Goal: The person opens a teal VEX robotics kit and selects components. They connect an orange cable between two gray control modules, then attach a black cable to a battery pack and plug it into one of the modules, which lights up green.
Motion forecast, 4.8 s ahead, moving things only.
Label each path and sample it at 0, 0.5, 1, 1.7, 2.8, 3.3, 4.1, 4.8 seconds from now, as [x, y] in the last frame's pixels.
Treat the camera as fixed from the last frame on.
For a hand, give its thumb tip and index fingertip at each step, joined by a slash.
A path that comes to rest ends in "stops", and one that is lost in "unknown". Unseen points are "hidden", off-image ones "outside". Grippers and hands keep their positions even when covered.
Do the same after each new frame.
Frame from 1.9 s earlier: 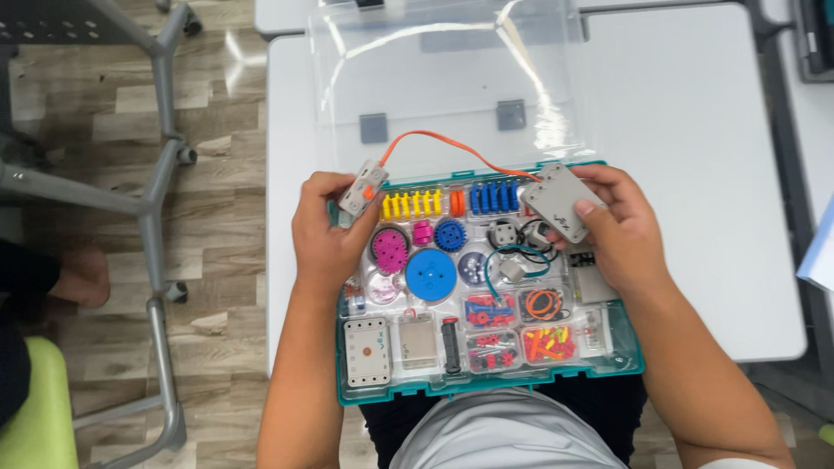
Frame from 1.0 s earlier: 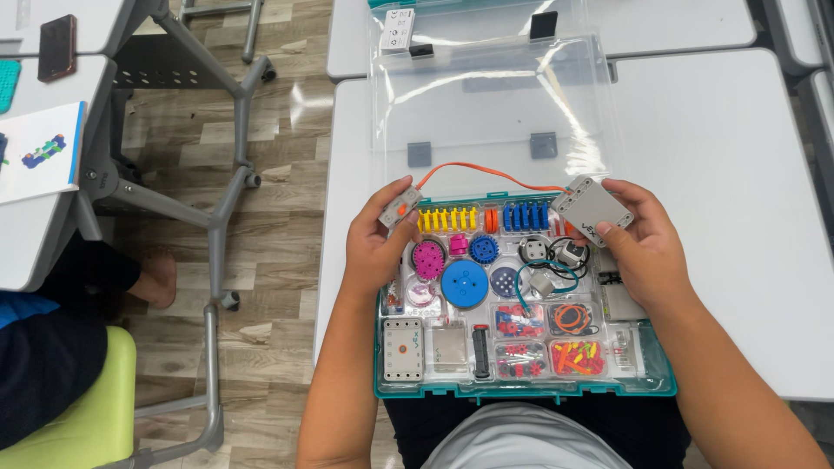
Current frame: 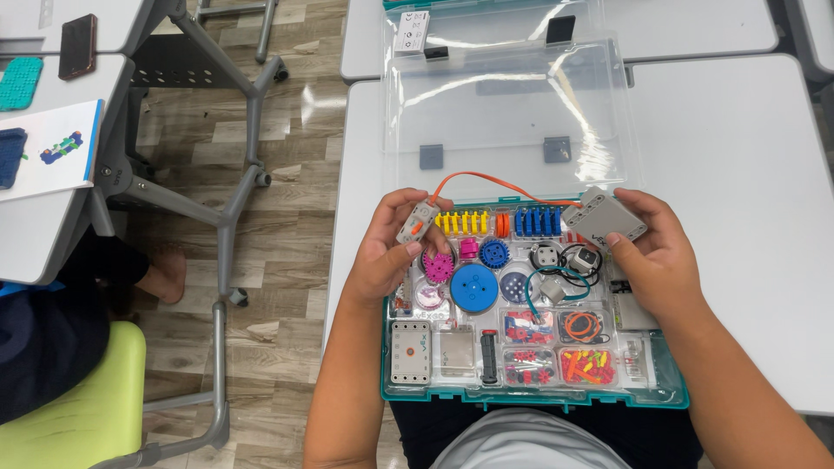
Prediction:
small gray switch module with orange lever: [417, 223] [422, 219] [427, 225] [435, 232] [435, 227] [428, 236] [423, 229] [434, 226]
gray VEX battery pack with orange cable: [605, 220] [618, 216] [620, 215] [618, 217] [619, 219] [615, 220] [608, 239] [612, 225]
left hand: [420, 242]/[424, 194] [432, 226]/[416, 182] [437, 234]/[422, 207] [445, 250]/[446, 210] [462, 258]/[443, 194] [436, 259]/[451, 223] [416, 234]/[448, 210] [437, 242]/[458, 204]
right hand: [610, 237]/[618, 195] [617, 232]/[633, 193] [619, 233]/[633, 194] [616, 235]/[630, 195] [620, 235]/[632, 196] [620, 241]/[627, 193] [672, 211]/[590, 240] [606, 255]/[616, 201]

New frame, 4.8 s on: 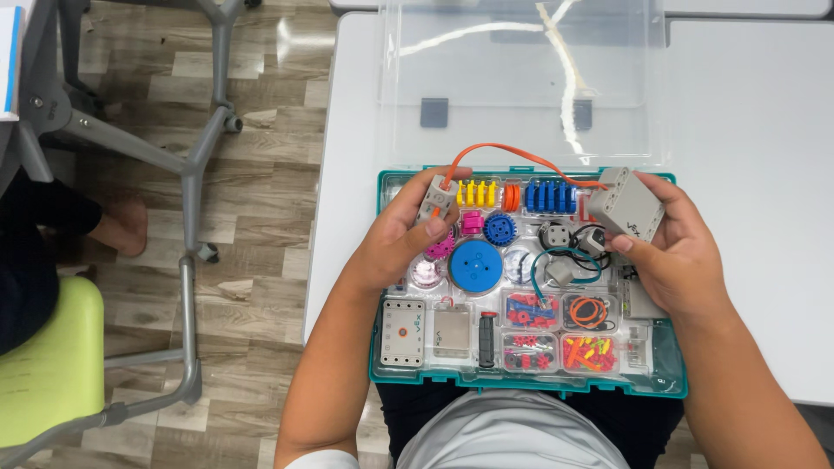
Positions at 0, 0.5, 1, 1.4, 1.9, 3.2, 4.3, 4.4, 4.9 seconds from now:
small gray switch module with orange lever: [438, 202] [433, 202] [428, 199] [421, 204] [416, 226] [468, 225] [450, 213] [436, 212] [370, 291]
gray VEX battery pack with orange cable: [627, 206] [631, 204] [630, 203] [637, 229] [521, 261] [516, 237] [573, 204] [569, 197] [563, 216]
left hand: [443, 222]/[464, 176] [439, 225]/[461, 183] [436, 225]/[455, 181] [452, 249]/[445, 188] [467, 237]/[440, 232] [467, 238]/[458, 219] [467, 224]/[445, 212] [468, 227]/[451, 214] [402, 297]/[365, 288]
right hand: [618, 238]/[633, 179] [606, 239]/[637, 181] [616, 227]/[634, 177] [606, 247]/[642, 226] [533, 275]/[519, 227] [487, 243]/[487, 216] [528, 207]/[535, 193] [524, 207]/[529, 193] [549, 215]/[539, 170]

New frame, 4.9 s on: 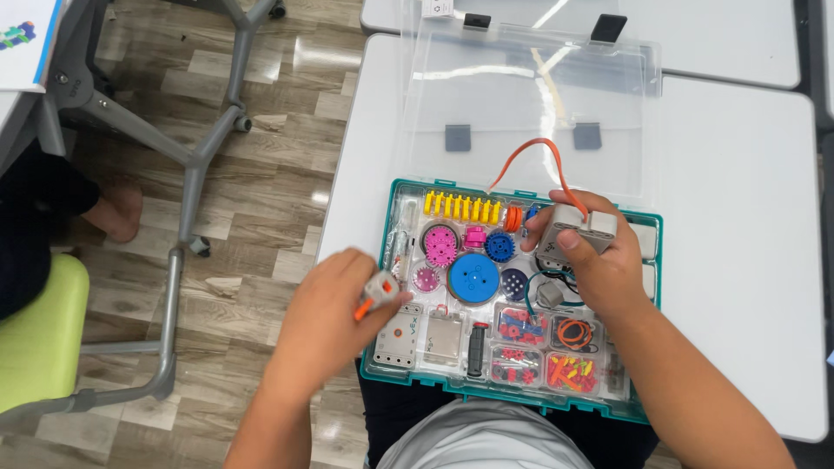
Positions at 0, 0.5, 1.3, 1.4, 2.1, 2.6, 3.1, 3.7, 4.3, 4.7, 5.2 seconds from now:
small gray switch module with orange lever: [380, 290] [405, 324] [440, 159] [444, 158] [460, 234] [476, 270] [467, 248] [487, 284] [498, 302] [506, 314] [500, 315]
gray VEX battery pack with orange cable: [577, 236] [615, 251] [652, 294] [665, 286] [687, 254] stops
gray VEX brain module with round orange button: [397, 335] [434, 277] [497, 175] [499, 178] [523, 208] [546, 237] [540, 219] [540, 223] [553, 235] [559, 238] [547, 239]
left hand: [410, 300]/[376, 287] [413, 340]/[388, 323] [472, 169]/[471, 170] [476, 170]/[470, 171] [500, 227]/[484, 219] [531, 269]/[495, 245] [504, 245]/[484, 230] [508, 240]/[481, 249] [508, 248]/[486, 263] [516, 253]/[496, 269] [522, 266]/[503, 270]
right hand: [560, 237]/[553, 196] [541, 237]/[539, 201] [553, 268]/[558, 255] [558, 264]/[550, 258] [598, 248]/[607, 223] [571, 272]/[563, 229] [568, 279]/[580, 236] [634, 373]/[632, 341] [579, 312]/[594, 288] [563, 304]/[591, 282] [562, 294]/[584, 271]

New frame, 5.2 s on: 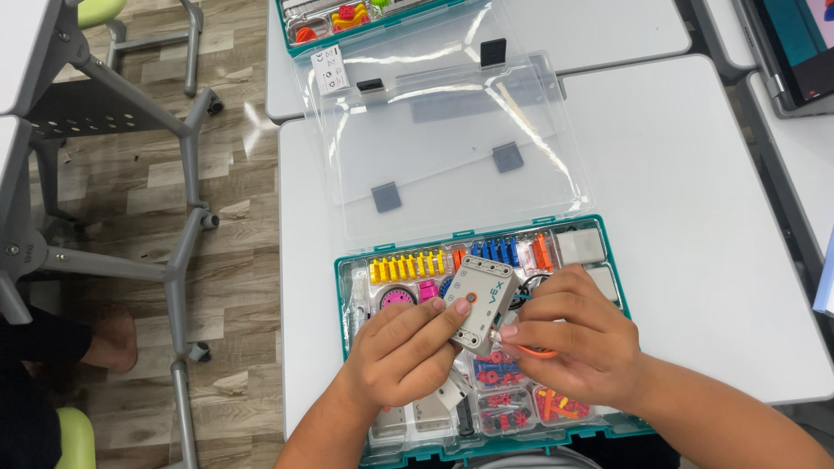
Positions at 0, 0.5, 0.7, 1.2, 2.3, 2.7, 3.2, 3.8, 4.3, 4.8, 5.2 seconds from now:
small gray switch module with orange lever: [451, 390] [461, 394] [468, 401] [471, 405] [467, 384] [451, 365] [431, 342] [383, 255] [358, 222] [354, 213] [368, 219]
gray VEX battery pack with orange cable: [545, 338] [545, 338] [545, 338] [545, 338] [545, 338] [545, 338] [545, 338] [545, 338] [545, 338] [545, 338] [553, 321]
gray VEX brain module with round orange button: [474, 301] [473, 303] [469, 306] [468, 309] [460, 288] [475, 307] [503, 274] [513, 249] [518, 224] [509, 220] [501, 212]
left hand: [462, 330]/[441, 345] [456, 337]/[445, 349] [461, 339]/[451, 356] [461, 350]/[450, 363] [459, 329]/[448, 343] [468, 347]/[459, 362] [476, 344]/[431, 315] [410, 265]/[397, 250] [379, 235]/[374, 206] [374, 223]/[367, 198] [388, 231]/[379, 205]
right hand: [506, 348]/[511, 329] [507, 346]/[519, 325] [507, 345]/[517, 327] [514, 344]/[518, 326] [480, 366]/[474, 367] [502, 375]/[511, 275] [520, 333]/[528, 251] [529, 295]/[541, 226] [533, 251]/[543, 213] [529, 239]/[534, 202] [536, 215]/[537, 199]

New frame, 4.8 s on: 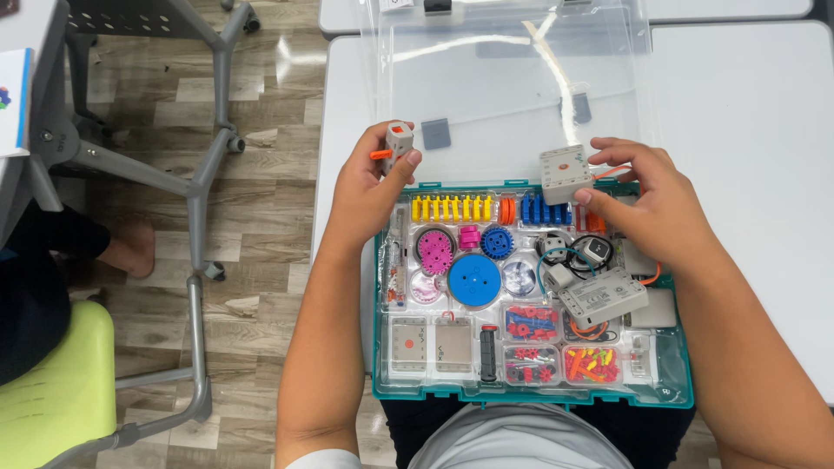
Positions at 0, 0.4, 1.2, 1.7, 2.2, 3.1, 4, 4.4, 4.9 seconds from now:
small gray switch module with orange lever: [397, 145] [412, 154] [385, 151] [394, 155] [393, 152] [393, 149] [416, 150] [414, 156] [418, 158]
gray VEX battery pack with orange cable: [603, 298] [609, 284] [590, 277] stops
left hand: [418, 159]/[413, 131] [432, 169]/[425, 140] [395, 146]/[401, 140] [405, 147]/[407, 144] [406, 145]/[406, 143] [405, 146]/[406, 138] [434, 162]/[423, 137] [433, 169]/[423, 141] [435, 169]/[427, 142]
right hand: [579, 198]/[591, 160] [593, 173]/[595, 156] [619, 145]/[625, 139] [622, 155]/[627, 146] [614, 164]/[618, 149] [614, 176]/[619, 162] [615, 170]/[622, 158] [606, 171]/[613, 158] [604, 173]/[609, 160]

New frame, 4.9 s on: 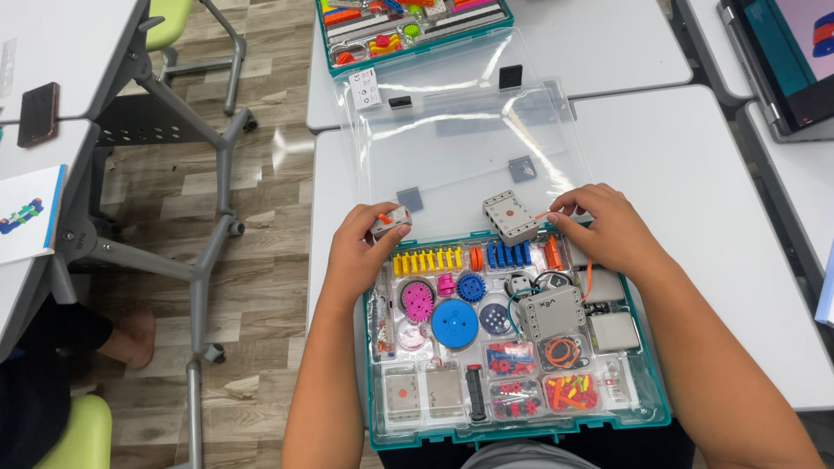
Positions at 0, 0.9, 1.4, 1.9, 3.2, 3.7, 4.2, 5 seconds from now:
small gray switch module with orange lever: [391, 221] [392, 220] [396, 226] [389, 227] [405, 237] [391, 226] [386, 222] [396, 218]
right hand: [552, 222]/[555, 211] [560, 211]/[556, 205] [566, 206]/[563, 204] [559, 213]/[553, 203] [523, 249]/[525, 209] [528, 247]/[528, 210] [530, 245]/[531, 208] [536, 236]/[531, 205]

